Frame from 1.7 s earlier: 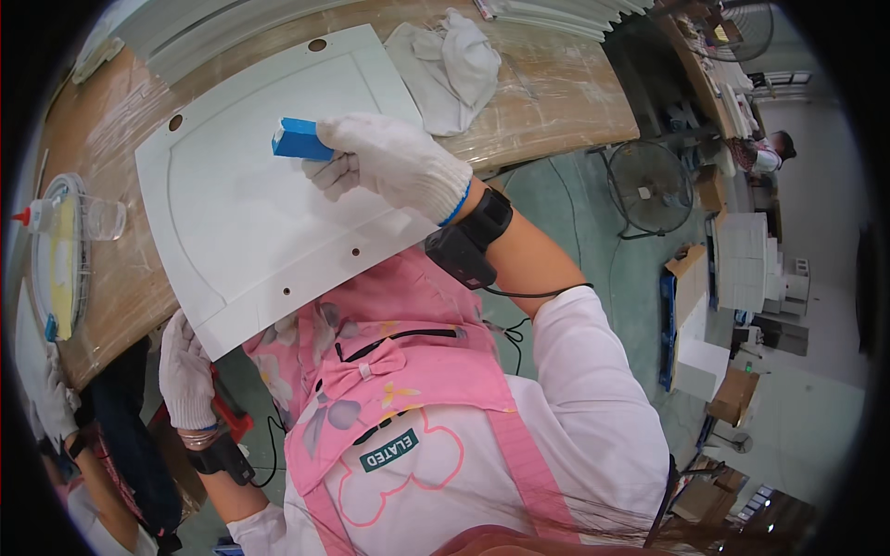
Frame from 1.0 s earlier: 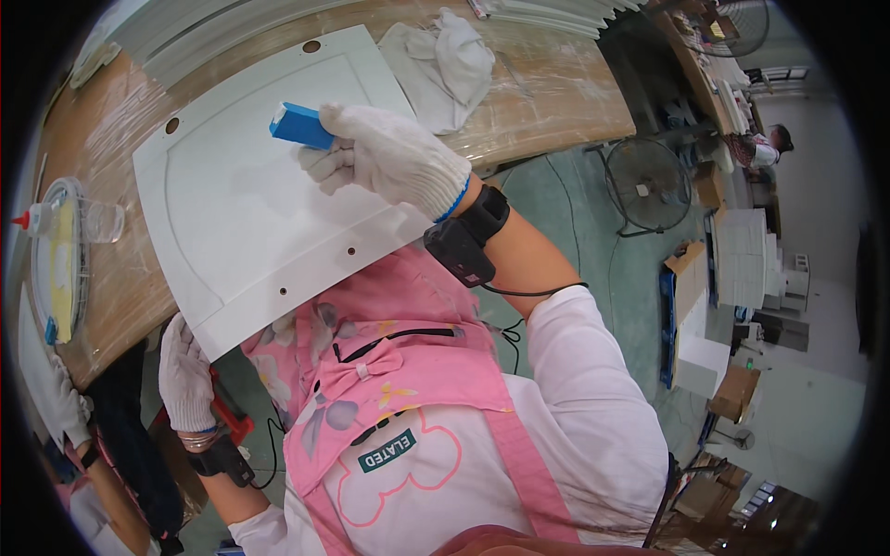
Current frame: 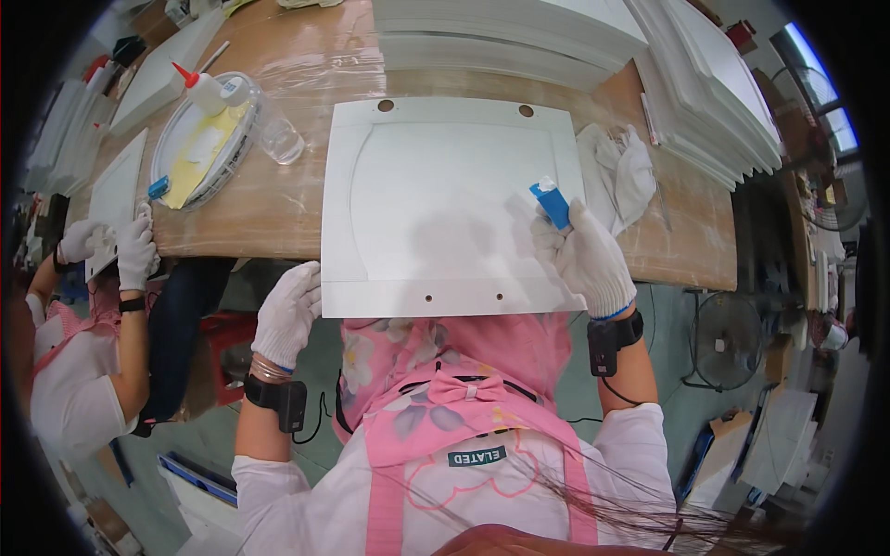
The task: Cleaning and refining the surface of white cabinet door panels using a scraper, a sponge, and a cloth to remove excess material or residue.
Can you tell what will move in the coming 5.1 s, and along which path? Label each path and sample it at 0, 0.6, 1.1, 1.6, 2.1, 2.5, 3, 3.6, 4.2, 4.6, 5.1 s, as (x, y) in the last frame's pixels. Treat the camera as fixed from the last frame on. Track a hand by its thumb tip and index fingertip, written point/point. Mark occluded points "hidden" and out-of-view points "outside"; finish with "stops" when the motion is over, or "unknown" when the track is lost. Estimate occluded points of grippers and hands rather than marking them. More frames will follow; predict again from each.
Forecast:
blue-sleeved eraser block: (552, 204) (541, 173) (440, 134) (381, 136) (380, 141) (380, 139) (380, 140) (379, 139) (383, 137) stops
white door panel with hinge holes: (452, 206) (454, 207) (455, 246) stops
left hand: (301, 271)/(316, 266) (325, 264)/(329, 258) (350, 323)/(360, 292) (355, 298)/(372, 282) stops
right hand: (572, 197)/(542, 209) (562, 167)/(535, 165) (447, 141)/(443, 105) (399, 142)/(371, 125) (393, 142)/(368, 128) (388, 142)/(371, 131) (386, 144)/(372, 129) (384, 141)/(371, 130) (388, 140)/(372, 127) (391, 140)/(377, 123) (393, 142)/(380, 128)

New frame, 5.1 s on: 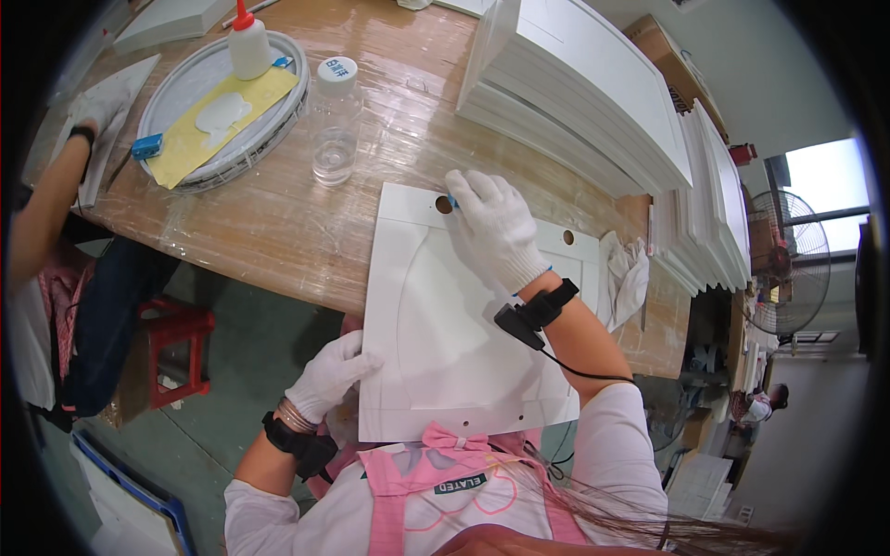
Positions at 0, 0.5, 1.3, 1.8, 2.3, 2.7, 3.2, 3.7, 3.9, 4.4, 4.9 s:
blue-sleeved eraser block: (452, 202) (442, 206) (379, 291) (219, 166) (203, 139) (222, 147) stops
white door panel with hinge holes: (473, 317) (474, 317) (486, 305) (486, 305) (486, 305) (487, 315) (494, 317) (719, 283) (762, 230) (742, 197) (728, 195)
left hand: (379, 353)/(392, 340) (377, 355)/(389, 339) (392, 315)/(376, 263) (234, 171)/(207, 163) (205, 136)/(184, 133) (261, 300)/(274, 316) (315, 368)/(328, 339) (494, 304)/(531, 278) (438, 273)/(472, 267) (375, 252)/(401, 244) (406, 280)/(435, 266)
right hand: (459, 207)/(454, 189) (451, 210)/(444, 182) (419, 274)/(373, 296) (579, 326)/(555, 322) (597, 374)/(587, 376) (569, 361)/(550, 357) (593, 385)/(569, 367) (723, 397)/(717, 367) (759, 314)/(756, 293) (750, 225)/(740, 219) (635, 134)/(642, 109)

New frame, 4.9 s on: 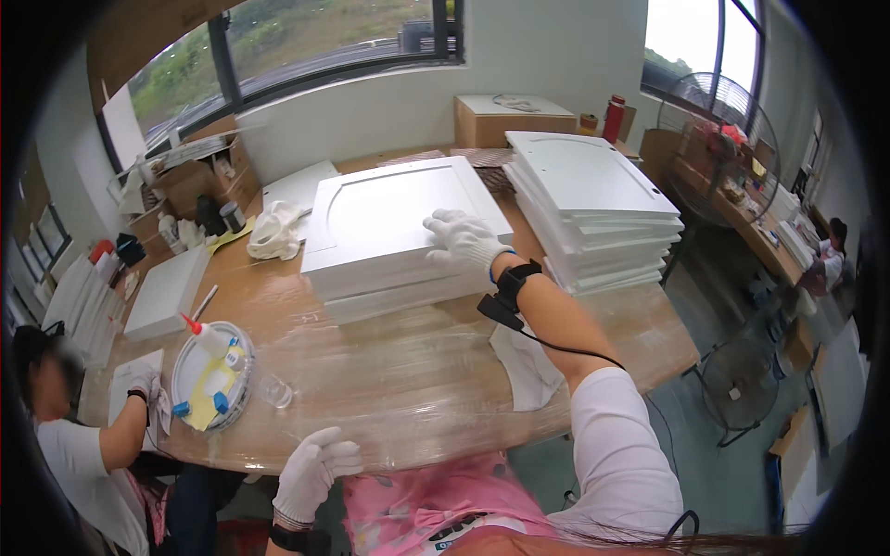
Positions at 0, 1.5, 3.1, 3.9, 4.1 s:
white door panel with arched groove: (400, 208) (426, 442) (443, 423) (456, 423) (458, 414)
white wiping cloth: (526, 367) (542, 346) (427, 504) (552, 424) (595, 391)
left hand: (307, 444)/(333, 432) (316, 523)/(321, 501) (327, 481)/(383, 477) (360, 489)/(372, 480) (361, 482)/(373, 473)
right hand: (434, 248)/(432, 221) (555, 333)/(549, 308) (440, 512)/(415, 506) (557, 441)/(549, 428) (605, 405)/(596, 386)

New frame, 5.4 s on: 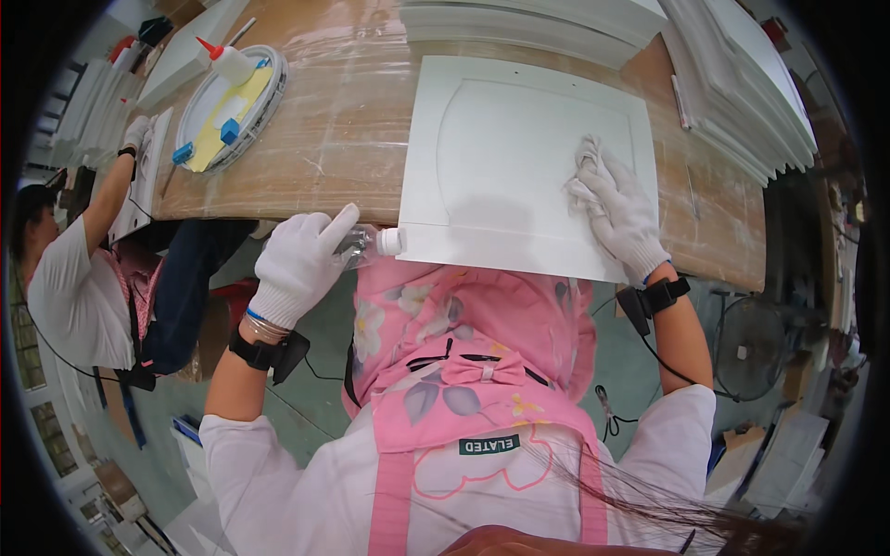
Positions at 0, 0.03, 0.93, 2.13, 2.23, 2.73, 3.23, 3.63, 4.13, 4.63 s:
white door panel with arched groove: (528, 164) (528, 164) (528, 164) (528, 164) (528, 164) (528, 164) (528, 164) (528, 164) (532, 152) (520, 143)
white wiping cloth: (584, 178) (585, 179) (586, 176) (587, 176) (587, 177) (587, 178) (578, 180) (517, 206) (436, 173) (440, 209)
clear plastic bottle: (348, 246) (348, 246) (339, 230) (374, 94) (379, 80) (366, 76) (301, 87) stops
left hand: (346, 248)/(352, 205) (344, 252)/(352, 210) (338, 226)/(359, 190) (357, 90)/(379, 64) (364, 75)/(383, 49) (347, 85)/(354, 58) (313, 86)/(284, 72) (359, 224)/(369, 223) (404, 234)/(441, 239) (385, 225)/(439, 236)
right hand: (598, 204)/(585, 174) (598, 203)/(584, 174) (593, 200)/(585, 175) (596, 202)/(587, 175) (599, 204)/(586, 174) (592, 204)/(586, 178) (584, 204)/(575, 178) (524, 221)/(518, 185) (444, 208)/(429, 178) (463, 248)/(437, 227)

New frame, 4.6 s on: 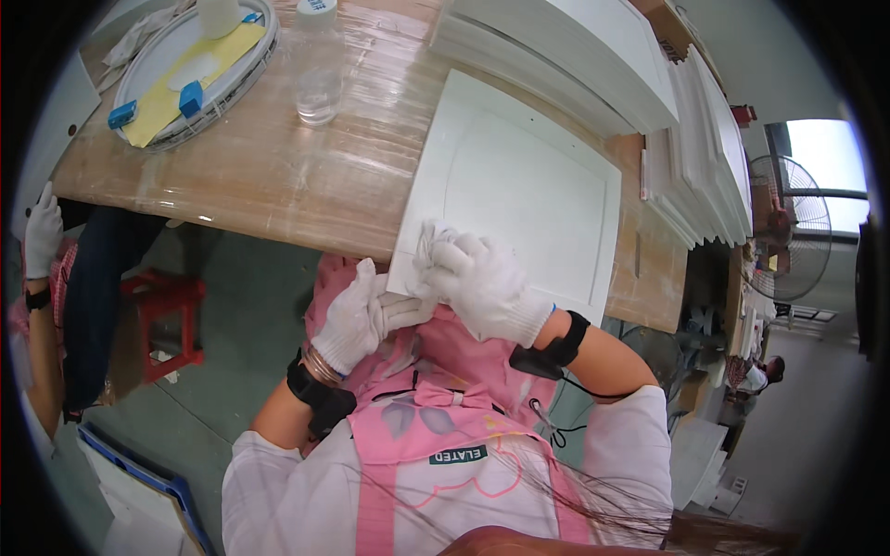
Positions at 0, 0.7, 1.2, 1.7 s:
white wiping cloth: (431, 253) (399, 228) (396, 232) (413, 190)
left hand: (362, 257)/(415, 274) (435, 290)/(442, 276) (431, 296)/(434, 275) (443, 293)/(450, 275)
right hand: (450, 296)/(427, 273) (419, 260)/(390, 246) (411, 255)/(399, 230) (415, 223)/(408, 208)

